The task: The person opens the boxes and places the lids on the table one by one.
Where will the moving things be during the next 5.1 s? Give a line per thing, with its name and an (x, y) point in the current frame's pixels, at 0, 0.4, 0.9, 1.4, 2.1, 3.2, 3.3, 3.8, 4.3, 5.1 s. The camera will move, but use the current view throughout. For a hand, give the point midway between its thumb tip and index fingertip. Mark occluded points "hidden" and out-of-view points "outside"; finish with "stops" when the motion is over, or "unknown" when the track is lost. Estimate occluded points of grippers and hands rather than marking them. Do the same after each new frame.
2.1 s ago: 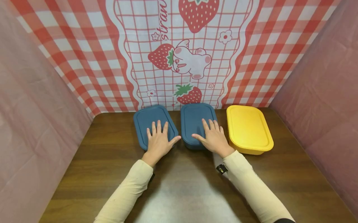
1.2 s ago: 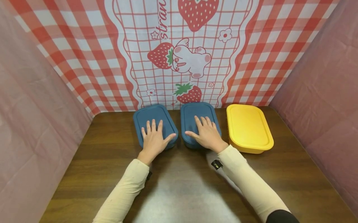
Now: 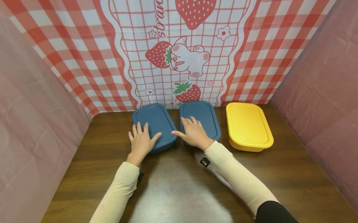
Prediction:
blue plastic lid: (154, 125) (154, 125) (154, 125) (154, 125) (154, 125) (153, 125) (153, 125) (152, 123) (150, 123) (145, 125)
blue plastic box: (159, 149) (159, 149) (159, 149) (159, 149) (159, 149) (157, 150) (156, 150) (155, 149) (153, 149) (145, 150)
left hand: (157, 128) (153, 128) (148, 129) (145, 131) (144, 131) (142, 131) (142, 131) (141, 130) (137, 129) (130, 128)
right hand: (181, 124) (176, 125) (171, 127) (171, 127) (173, 127) (175, 125) (175, 125) (173, 121) (171, 123) (164, 129)

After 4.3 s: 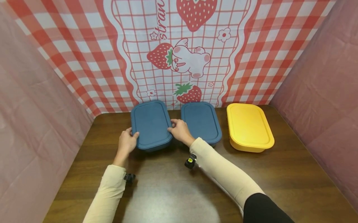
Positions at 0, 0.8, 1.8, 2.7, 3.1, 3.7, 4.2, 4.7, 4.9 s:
blue plastic lid: (152, 124) (146, 125) (143, 126) stops
blue plastic box: (154, 149) (146, 150) (141, 149) (138, 147) (142, 146) stops
left hand: (138, 129) (132, 129) (130, 129) (130, 129) (130, 129) (130, 129) (130, 128) (136, 128) (139, 129)
right hand: (172, 124) (166, 130) (162, 131) stops

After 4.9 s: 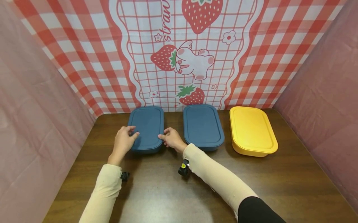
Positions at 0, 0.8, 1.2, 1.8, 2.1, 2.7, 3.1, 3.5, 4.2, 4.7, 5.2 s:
left hand: (141, 130) (152, 139) (155, 143) (156, 148) stops
right hand: (164, 134) (164, 134) (164, 134) (164, 135) (164, 134) (164, 134) (166, 135) (167, 139) (164, 142) (162, 141) (161, 141)

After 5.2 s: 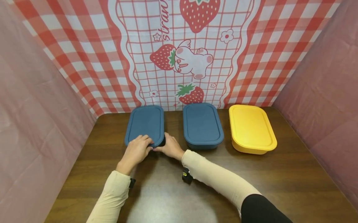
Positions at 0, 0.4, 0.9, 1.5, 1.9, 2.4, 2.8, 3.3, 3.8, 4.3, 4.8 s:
blue plastic lid: (145, 126) (145, 125) (145, 125) (145, 126) (145, 125) (145, 125) (144, 125) (144, 124) (143, 123) (142, 122) (140, 118)
left hand: (157, 146) (157, 146) (157, 145) (157, 145) (157, 144) (157, 143) (157, 142) (155, 139) (154, 139) (151, 137) (148, 134)

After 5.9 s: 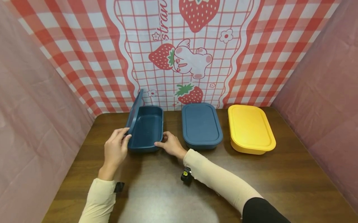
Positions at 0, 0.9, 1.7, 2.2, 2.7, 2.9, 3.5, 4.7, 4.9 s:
blue plastic lid: (134, 115) (126, 115) (121, 116) (119, 116) (116, 117) (116, 118) (116, 121) (117, 124) (116, 124)
left hand: (134, 131) (124, 130) (118, 130) (114, 130) (112, 131) (111, 131) (111, 133) (110, 136) (109, 136)

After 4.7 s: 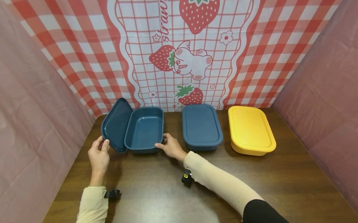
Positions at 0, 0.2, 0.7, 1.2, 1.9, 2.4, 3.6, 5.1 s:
blue plastic lid: (117, 125) (116, 125) (114, 127) (114, 127) (113, 129) (112, 129) (109, 130) (109, 133)
left hand: (111, 137) (109, 137) (106, 139) (105, 140) (104, 143) (102, 144) (99, 146) (98, 151)

